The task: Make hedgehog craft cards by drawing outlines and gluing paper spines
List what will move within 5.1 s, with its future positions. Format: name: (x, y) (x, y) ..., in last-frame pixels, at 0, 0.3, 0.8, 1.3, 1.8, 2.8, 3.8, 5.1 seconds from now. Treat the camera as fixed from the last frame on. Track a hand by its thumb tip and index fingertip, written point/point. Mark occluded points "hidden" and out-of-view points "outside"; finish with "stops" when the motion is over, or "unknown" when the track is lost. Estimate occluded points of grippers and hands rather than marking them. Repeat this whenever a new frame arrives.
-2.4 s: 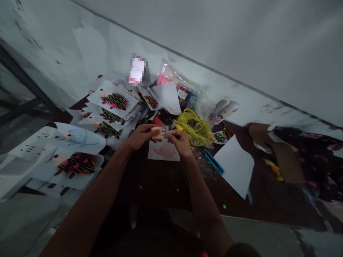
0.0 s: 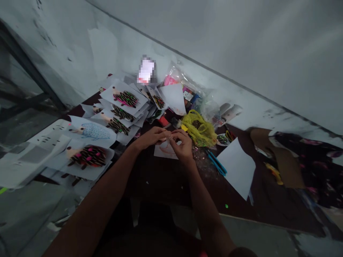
peach clay in clear plastic wrapper: (165, 140) (163, 142) (161, 145) (161, 144) (156, 143) (147, 149) stops
left hand: (174, 134)/(164, 139) (172, 132)/(165, 140) (174, 135)/(170, 142) (174, 136)/(171, 144) (170, 135)/(168, 141) (155, 143)/(158, 141) (155, 147)/(158, 141) (155, 147)/(158, 141)
right hand: (169, 137)/(168, 139) (170, 137)/(171, 140) (176, 135)/(173, 137) (170, 137)/(169, 138) (169, 138)/(167, 136) (163, 146)/(162, 149) (165, 152)/(159, 148) (167, 151)/(158, 149)

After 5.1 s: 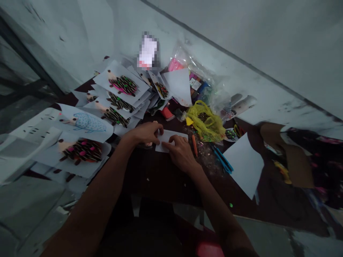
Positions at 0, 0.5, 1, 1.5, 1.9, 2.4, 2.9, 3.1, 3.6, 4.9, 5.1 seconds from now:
right hand: (170, 147)/(161, 144) (176, 147)/(165, 143) (172, 147)/(164, 144) (175, 147)/(166, 144) (172, 148)/(163, 145) (176, 149)/(164, 145) (173, 148)/(163, 144) (174, 148)/(163, 143) (172, 149)/(162, 144) (177, 149)/(166, 143) (176, 150)/(165, 144)

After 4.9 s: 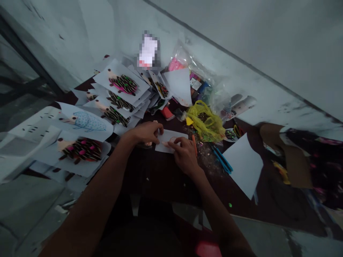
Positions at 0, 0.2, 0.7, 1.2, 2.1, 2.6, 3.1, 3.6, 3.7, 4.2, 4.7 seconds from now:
peach clay in clear plastic wrapper: (148, 144) (148, 144) (148, 144) (154, 139) (168, 125) (166, 127) (167, 133) (168, 134) (168, 134) (153, 138) (151, 145)
left hand: (157, 141)/(161, 135) (157, 141)/(161, 134) (157, 141)/(161, 135) (168, 129)/(165, 132) (174, 129)/(174, 127) (173, 124)/(171, 128) (175, 129)/(171, 134) (177, 131)/(174, 133) (176, 131)/(172, 134) (165, 124)/(165, 127) (164, 140)/(168, 133)
right hand: (176, 149)/(166, 143) (176, 149)/(165, 144) (179, 148)/(170, 142) (161, 143)/(161, 148) (179, 127)/(179, 133) (177, 128)/(173, 131) (171, 132)/(169, 131) (173, 133)/(173, 140) (174, 132)/(174, 140) (176, 140)/(173, 142) (175, 140)/(173, 141)

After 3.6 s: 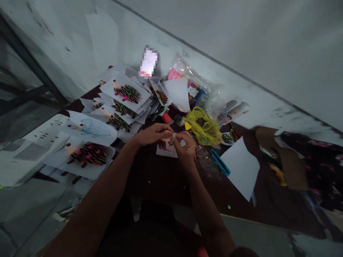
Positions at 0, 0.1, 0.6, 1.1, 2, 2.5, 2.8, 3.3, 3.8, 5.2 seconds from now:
peach clay in clear plastic wrapper: (168, 138) (168, 139) (154, 143) (152, 150) (153, 152) stops
left hand: (176, 135)/(174, 137) (175, 135)/(172, 138) (165, 129)/(165, 132) (164, 144)/(168, 138) (162, 150)/(168, 139) stops
right hand: (172, 137)/(173, 144) (174, 137)/(174, 144) (175, 144)/(173, 146) (174, 144)/(172, 145) (170, 149)/(168, 148) (171, 151)/(167, 147) (172, 151)/(169, 147) (171, 150)/(168, 147) stops

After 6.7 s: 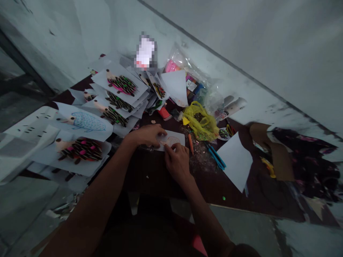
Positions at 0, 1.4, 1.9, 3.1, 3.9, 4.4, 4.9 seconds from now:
peach clay in clear plastic wrapper: (151, 148) (144, 148) (145, 147) (157, 136) (162, 134) hidden hidden
left hand: (157, 145)/(166, 136) (154, 142)/(164, 135) (156, 144)/(163, 135) (171, 123)/(167, 128) (173, 120)/(169, 127) (174, 127)/(171, 132) (170, 123)/(170, 129)
right hand: (167, 151)/(164, 146) (176, 147)/(170, 143) (172, 152)/(164, 145) (163, 140)/(162, 144) (165, 136)/(163, 135) (165, 136)/(163, 139) (168, 137)/(166, 141)

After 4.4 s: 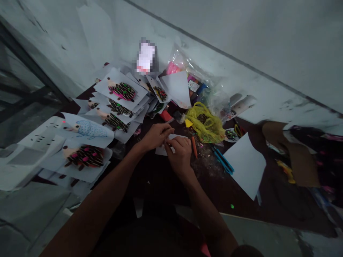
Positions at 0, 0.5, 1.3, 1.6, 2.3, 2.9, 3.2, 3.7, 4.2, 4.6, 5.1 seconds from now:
left hand: (174, 130)/(172, 136) (171, 127)/(171, 133) (159, 149)/(165, 140) stops
right hand: (166, 141)/(164, 144) (168, 141)/(167, 146) (171, 147)/(171, 150) (167, 147)/(167, 149) (167, 153)/(165, 150) (166, 153)/(162, 150) (164, 151)/(161, 148) (167, 152)/(163, 148) (170, 153)/(165, 148) (167, 155)/(164, 151) (166, 156)/(163, 151)

